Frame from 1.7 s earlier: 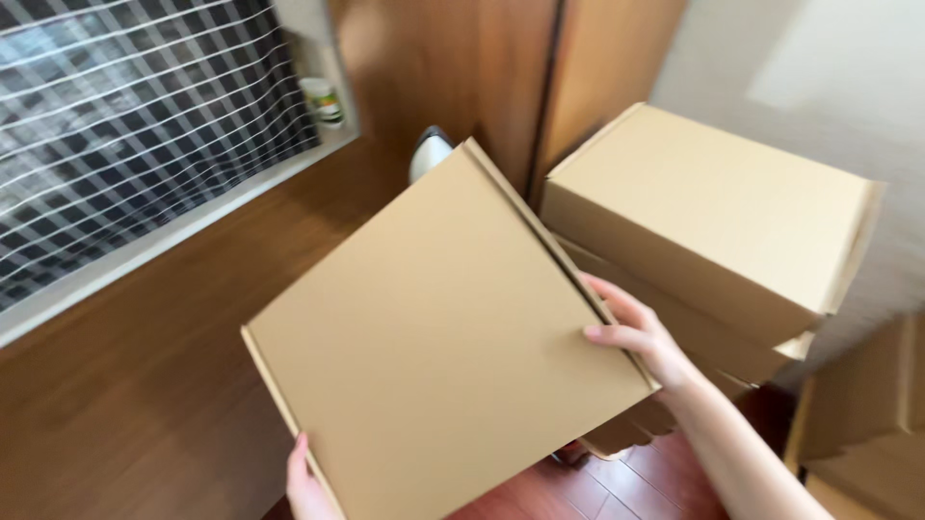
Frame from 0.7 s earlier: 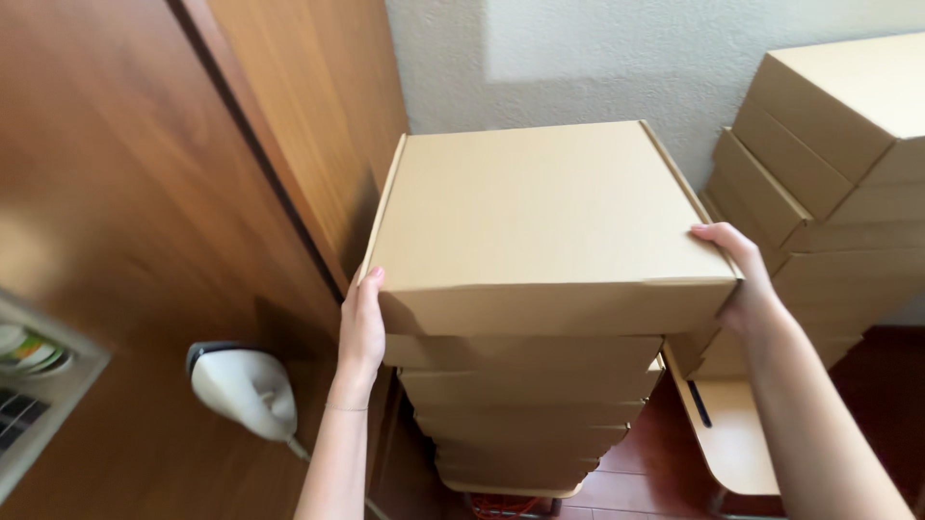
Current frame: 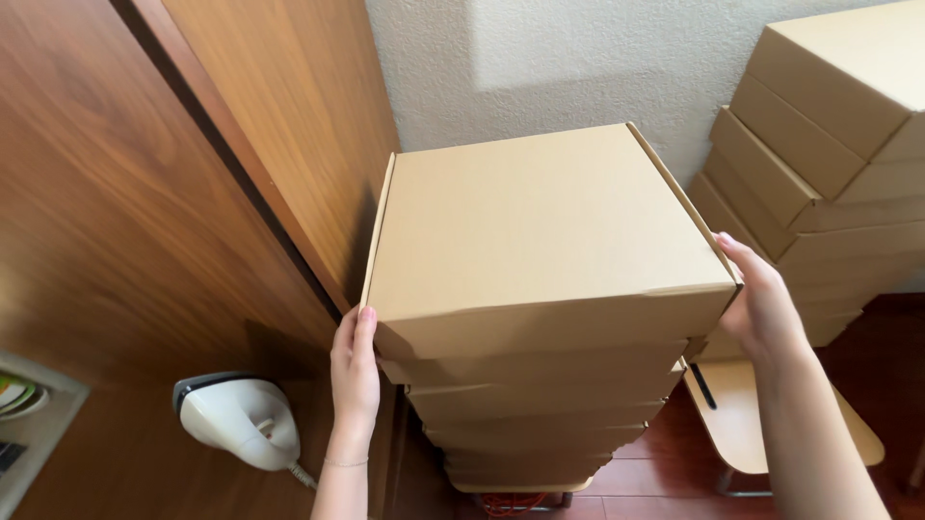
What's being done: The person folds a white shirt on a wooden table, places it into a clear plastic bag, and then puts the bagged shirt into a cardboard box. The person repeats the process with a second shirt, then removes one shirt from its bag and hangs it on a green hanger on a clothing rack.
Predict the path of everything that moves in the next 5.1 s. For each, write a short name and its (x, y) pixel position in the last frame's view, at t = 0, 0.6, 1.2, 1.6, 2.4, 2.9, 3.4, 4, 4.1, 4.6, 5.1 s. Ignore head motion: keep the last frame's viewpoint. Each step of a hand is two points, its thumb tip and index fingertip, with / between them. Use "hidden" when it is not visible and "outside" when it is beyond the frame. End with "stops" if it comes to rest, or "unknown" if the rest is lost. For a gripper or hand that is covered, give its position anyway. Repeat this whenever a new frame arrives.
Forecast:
brown cardboard mailer box: (542, 246) (539, 288) (539, 288) (539, 288) (539, 288) (539, 288) (539, 288) (539, 288) (539, 288) (542, 231) (552, 227)
left hand: (361, 316)/(378, 310) outside/(399, 506) outside outside outside outside outside (351, 451)/(347, 423) (349, 408)/(350, 383) (363, 299)/(368, 277) (353, 324)/(345, 290)
right hand: (718, 241)/(698, 239) (701, 356)/(690, 357) outside outside outside outside (456, 506)/(449, 512) (791, 332)/(797, 318) (784, 303)/(767, 282) (700, 260)/(677, 226) (728, 285)/(700, 232)

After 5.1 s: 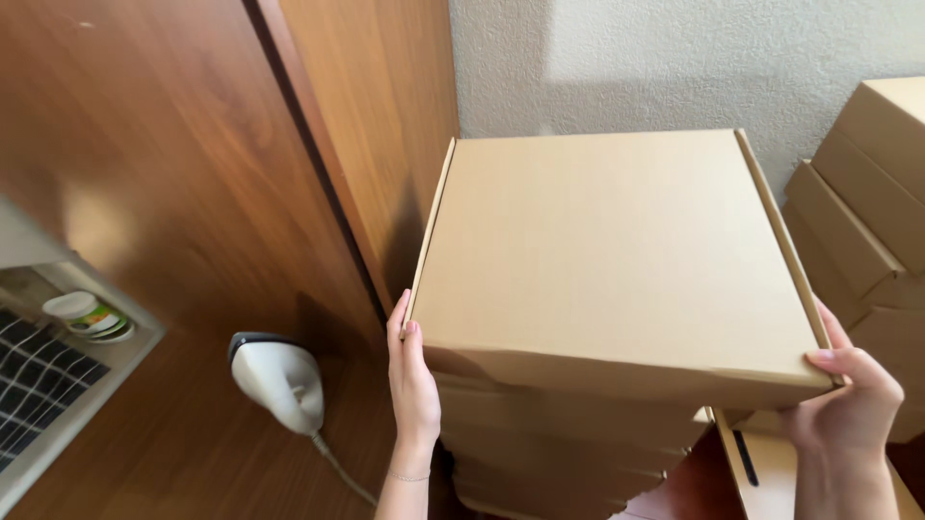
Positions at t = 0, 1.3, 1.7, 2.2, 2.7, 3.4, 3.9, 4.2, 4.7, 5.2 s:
brown cardboard mailer box: (610, 267) outside outside outside outside outside outside outside stops
left hand: (402, 328)/(401, 295) outside outside outside outside outside outside outside outside outside
right hand: (817, 362)/(791, 295) outside outside (252, 489)/(251, 504) (259, 494)/(255, 493) (274, 493)/(251, 479) (273, 485)/(252, 470) outside/(162, 492) outside outside

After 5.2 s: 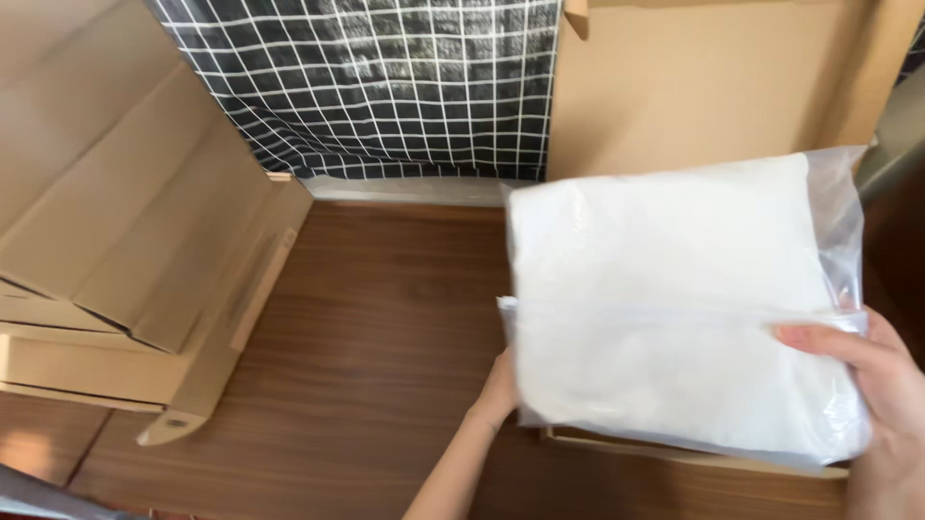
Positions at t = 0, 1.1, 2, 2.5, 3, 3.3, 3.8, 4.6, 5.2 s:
clear plastic zip bag: (687, 311) (384, 265) (370, 301) (371, 289) (366, 291) (368, 294) (377, 297) (372, 302) (366, 297)
white shirt: (672, 306) (376, 256) stops
left hand: (522, 326)/(525, 319) (291, 350)/(314, 337) (242, 407)/(268, 390) (257, 388)/(268, 391) (260, 391)/(269, 392) (251, 393)/(265, 395) (254, 400)/(266, 400) (338, 405)/(339, 406) (397, 374)/(383, 364)
right hand: (779, 341)/(765, 310) (444, 256)/(453, 255) (416, 417)/(417, 415) (298, 404)/(311, 399) (244, 401)/(265, 407) (288, 392)/(301, 397) (451, 397)/(456, 404) (388, 415)/(386, 402) (357, 372)/(357, 366)

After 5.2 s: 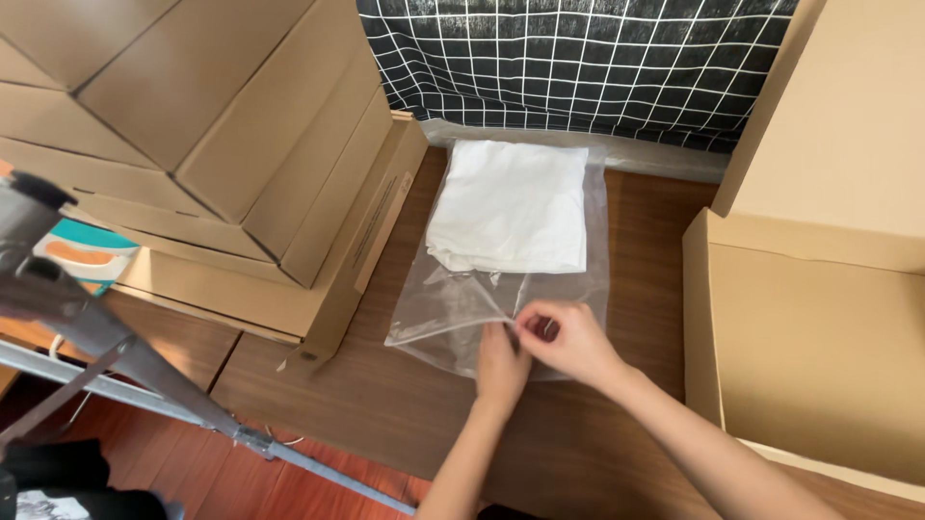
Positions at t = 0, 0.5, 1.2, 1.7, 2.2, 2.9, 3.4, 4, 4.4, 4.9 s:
clear plastic zip bag: (509, 257) (508, 226) (502, 269) (512, 282) (521, 276) (518, 290) (523, 295) (523, 295) (494, 254) (508, 258)
white shirt: (510, 208) (510, 214) (507, 254) (496, 332) (463, 431) (323, 517) (449, 363) (519, 316) (511, 299) (511, 299)
left hand: (522, 339)/(507, 326) (508, 243)/(501, 271) (500, 294)/(490, 288) (477, 378)/(477, 371) (413, 487)/(419, 469) outside (400, 370)/(430, 370) (453, 286)/(439, 280) (517, 233)/(515, 204) (511, 190)/(488, 171)
right hand: (511, 336)/(511, 329) (517, 345)/(521, 342) (542, 187)/(550, 191) (532, 219)/(553, 192) (543, 219)/(564, 191) (500, 263)/(501, 233) (516, 303)/(493, 319) (563, 298)/(591, 294) (542, 240)/(548, 208) (574, 210)/(573, 192)

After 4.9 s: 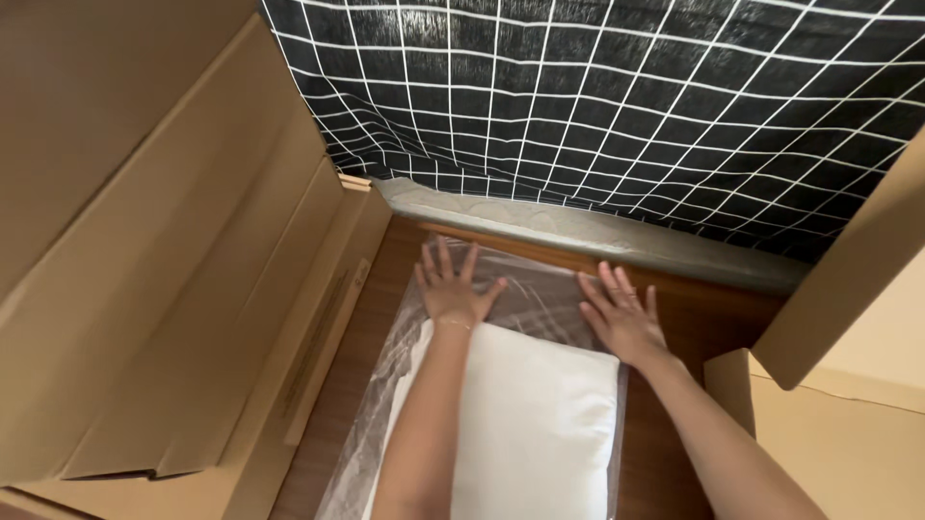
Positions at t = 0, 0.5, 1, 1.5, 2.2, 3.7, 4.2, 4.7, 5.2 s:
clear plastic zip bag: (499, 383) (492, 401) (492, 401) (488, 420) (493, 414) (494, 437) (495, 452) (529, 494) (529, 494)
white shirt: (513, 426) (513, 426) (513, 426) (513, 426) (513, 426) (513, 426) (513, 426) (509, 455) outside
left hand: (501, 282)/(471, 249) (416, 297)/(398, 269) (423, 348)/(417, 326) outside outside outside outside outside outside
right hand: (577, 308)/(573, 280) (615, 325)/(637, 302) (599, 446)/(609, 417) outside outside outside outside outside/(598, 503) outside

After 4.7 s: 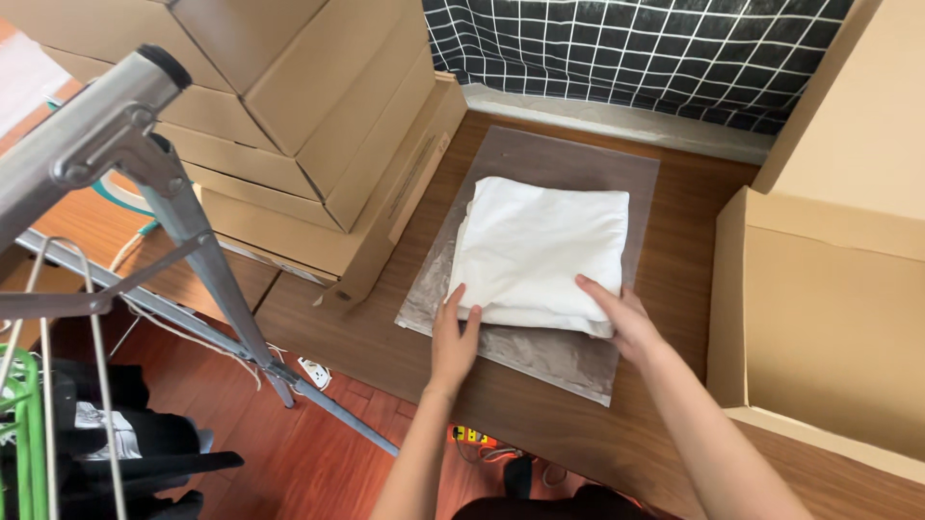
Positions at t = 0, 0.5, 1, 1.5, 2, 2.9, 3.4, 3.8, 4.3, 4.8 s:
white shirt: (541, 256) (524, 292) (488, 517) outside outside outside outside outside outside outside
left hand: (474, 310)/(459, 288) (437, 345)/(458, 343) outside outside outside outside outside outside outside outside
right hand: (572, 280)/(606, 289) (586, 319)/(584, 283) (582, 492)/(522, 431) outside outside outside outside outside outside outside

